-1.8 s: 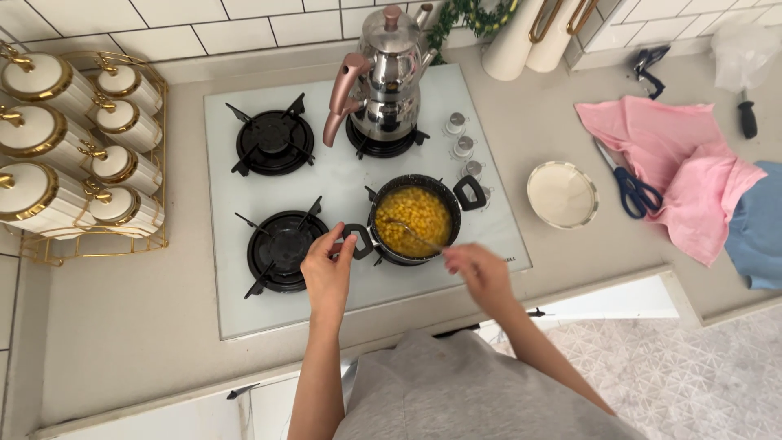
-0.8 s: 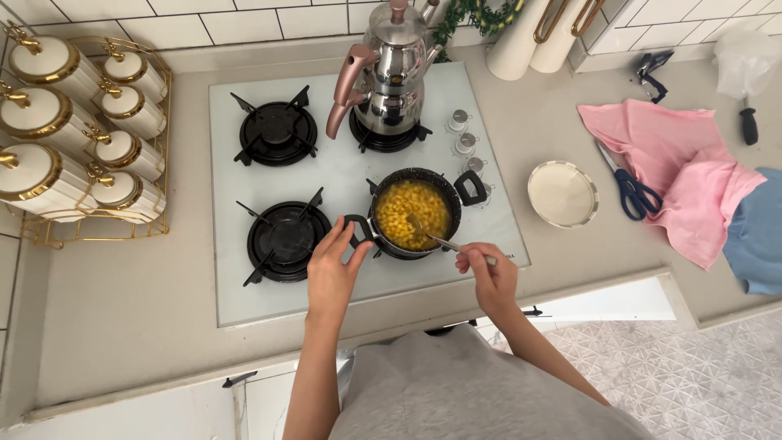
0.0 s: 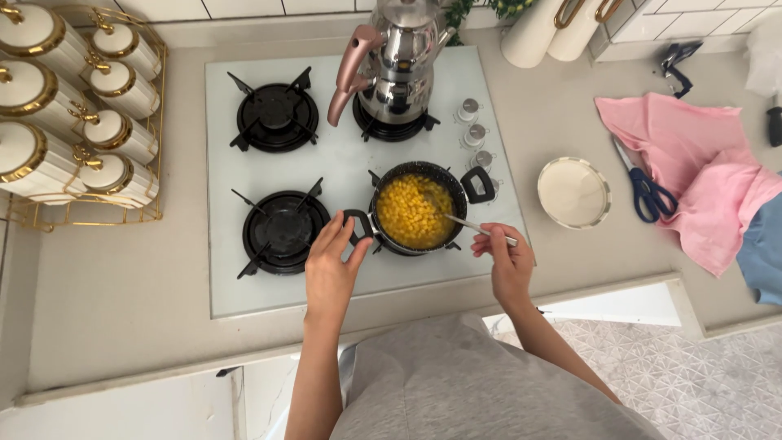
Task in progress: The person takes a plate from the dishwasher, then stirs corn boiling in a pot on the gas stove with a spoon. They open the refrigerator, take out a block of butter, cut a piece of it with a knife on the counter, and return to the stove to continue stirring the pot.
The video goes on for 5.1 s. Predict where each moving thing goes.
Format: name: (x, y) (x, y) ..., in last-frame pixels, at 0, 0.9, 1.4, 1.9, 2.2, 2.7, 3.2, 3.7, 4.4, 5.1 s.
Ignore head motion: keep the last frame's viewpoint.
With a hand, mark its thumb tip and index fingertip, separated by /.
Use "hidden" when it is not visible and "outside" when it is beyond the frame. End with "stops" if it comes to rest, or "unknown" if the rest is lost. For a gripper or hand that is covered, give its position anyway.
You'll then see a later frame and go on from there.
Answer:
metal spoon: (462, 221) (472, 216) (443, 224) (462, 213) (467, 218) (432, 235) (441, 206) (479, 187) (447, 207) (455, 237)
left hand: (369, 238)/(349, 219) (378, 228)/(359, 207) (380, 228)/(360, 206) (384, 224)/(364, 202) (384, 221)/(364, 199) (384, 220)/(364, 198) (384, 221)/(365, 198) (384, 218)/(365, 194) (385, 219)/(367, 197) (383, 223)/(365, 201)
right hand: (497, 230)/(485, 227) (501, 229)/(491, 223) (473, 256)/(468, 246) (476, 242)/(476, 234) (481, 244)/(480, 235) (454, 268)/(452, 259) (452, 246)/(446, 229) (490, 155)/(485, 174) (451, 242)/(453, 227) (477, 283)/(478, 271)

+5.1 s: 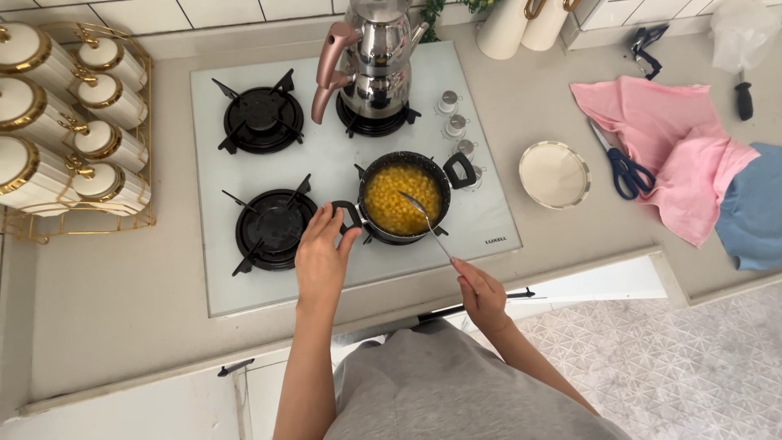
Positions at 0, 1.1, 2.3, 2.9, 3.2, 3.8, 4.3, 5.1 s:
metal spoon: (433, 231) (433, 215) (443, 210) (440, 190) (451, 195) (450, 210) (434, 221) (577, 187)
left hand: (359, 229)/(338, 210) (365, 229)/(342, 211) (364, 229)/(340, 210) (364, 229)/(341, 211) (365, 230)/(342, 211) (365, 231)/(342, 211) (362, 227)/(339, 208) (374, 211)/(355, 193)
right hand: (461, 272)/(459, 260) (474, 235)/(463, 228) (476, 207)/(460, 208) (471, 210)/(464, 203) (469, 211)/(467, 204) (489, 195)/(472, 207) (462, 263)/(461, 252) (611, 216)/(595, 211)

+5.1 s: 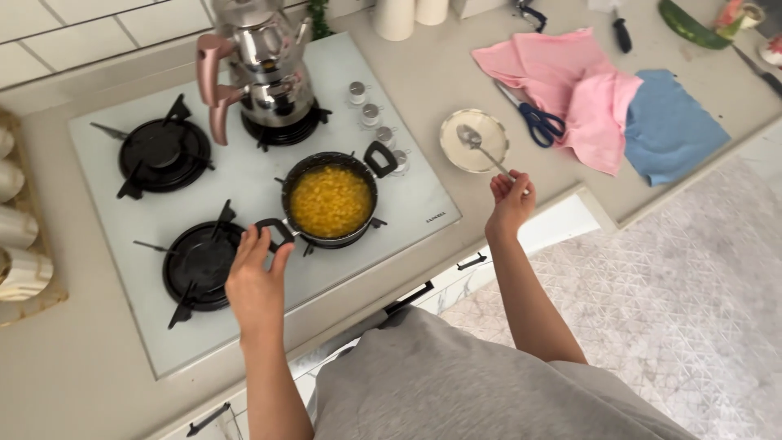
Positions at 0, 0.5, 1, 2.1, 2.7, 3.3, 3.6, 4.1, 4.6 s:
silver stove knob: (397, 161) (397, 161) (412, 150) hidden hidden hidden hidden hidden hidden
left hand: (289, 245)/(263, 231) (298, 237)/(273, 223) (307, 244)/(279, 229) (537, 298)/(551, 255) (684, 430)/(709, 391) outside outside outside outside
right hand: (527, 174)/(512, 172) (534, 177)/(541, 181) (413, 159)/(403, 150) (563, 305)/(593, 278) outside outside outside outside outside

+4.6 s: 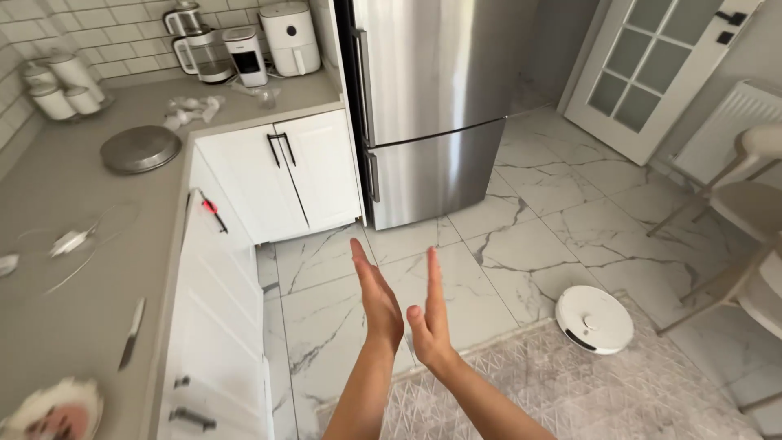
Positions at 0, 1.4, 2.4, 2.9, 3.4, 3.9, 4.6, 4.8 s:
stainless steel refrigerator door: (442, 67) (450, 9) (506, 28) (554, 24) (561, 21) outside stops
left hand: (357, 259)/(356, 240) (353, 70)/(336, 45) (416, 53)/(421, 30) (454, 43)/(465, 21) (509, 5)/outside outside (517, 42)/(505, 40) (521, 54)/(506, 52)
right hand: (410, 309)/(430, 254) (377, 46)/(390, 56) (502, 55)/(528, 67) (586, 63)/(605, 74) (596, 74)/(617, 85) (520, 43)/(536, 19) (527, 71)/(516, 59) (527, 81)/(505, 76)

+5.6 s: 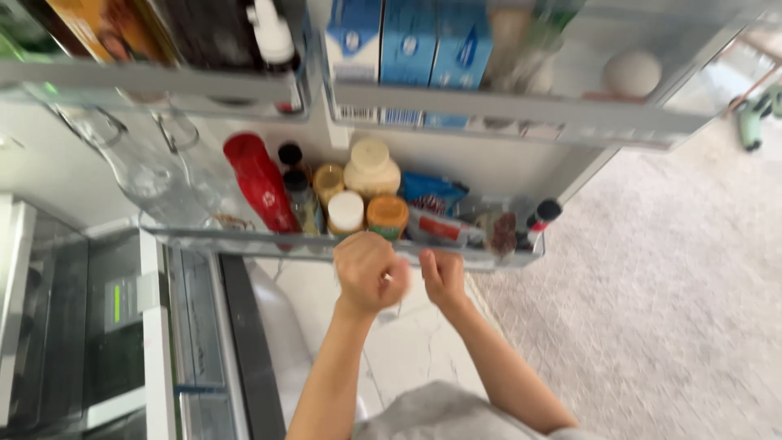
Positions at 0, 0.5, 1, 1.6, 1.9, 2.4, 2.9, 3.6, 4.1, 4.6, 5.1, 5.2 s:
yellow butter box: hidden hidden outside outside outside (669, 164) outside outside outside outside outside outside
right hand: (426, 250)/(427, 270) (435, 245)/(445, 241) outside outside outside (626, 228)/(668, 68) (721, 432)/outside outside outside outside outside outside

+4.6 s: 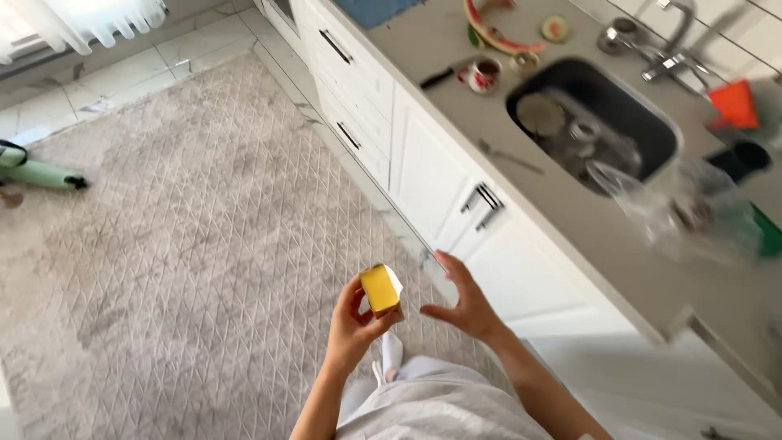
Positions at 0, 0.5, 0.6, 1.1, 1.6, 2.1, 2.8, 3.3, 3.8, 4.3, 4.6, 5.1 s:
yellow butter box: (380, 288) (389, 195) (399, 188) (409, 176) (442, 186) (467, 153) (468, 177) (456, 172) stops
black-handled kitchen knife: (450, 72) (450, 72) (540, 109) (614, 135) (564, 57) (553, 57) (533, 138) (524, 134) (517, 137) (506, 155) (501, 160) (502, 151)
left hand: (396, 318)/(371, 274) (403, 214)/(380, 181) (411, 208)/(387, 171) (421, 196)/(398, 164) (436, 189)/(438, 169) (459, 162)/(464, 135) (458, 183)/(470, 163) (444, 183)/(459, 162) (442, 186)/(458, 168) (444, 181)/(460, 163) (446, 180)/(463, 162) (444, 177)/(454, 157)
right hand: (420, 312)/(436, 253) (489, 162)/(501, 153) (512, 164)/(525, 158) (590, 223)/(611, 215) (535, 215)/(548, 194) (536, 217)/(533, 207) (491, 234)/(496, 234) (486, 228)/(489, 226) (482, 223)/(484, 223) (469, 226)/(477, 231) stops

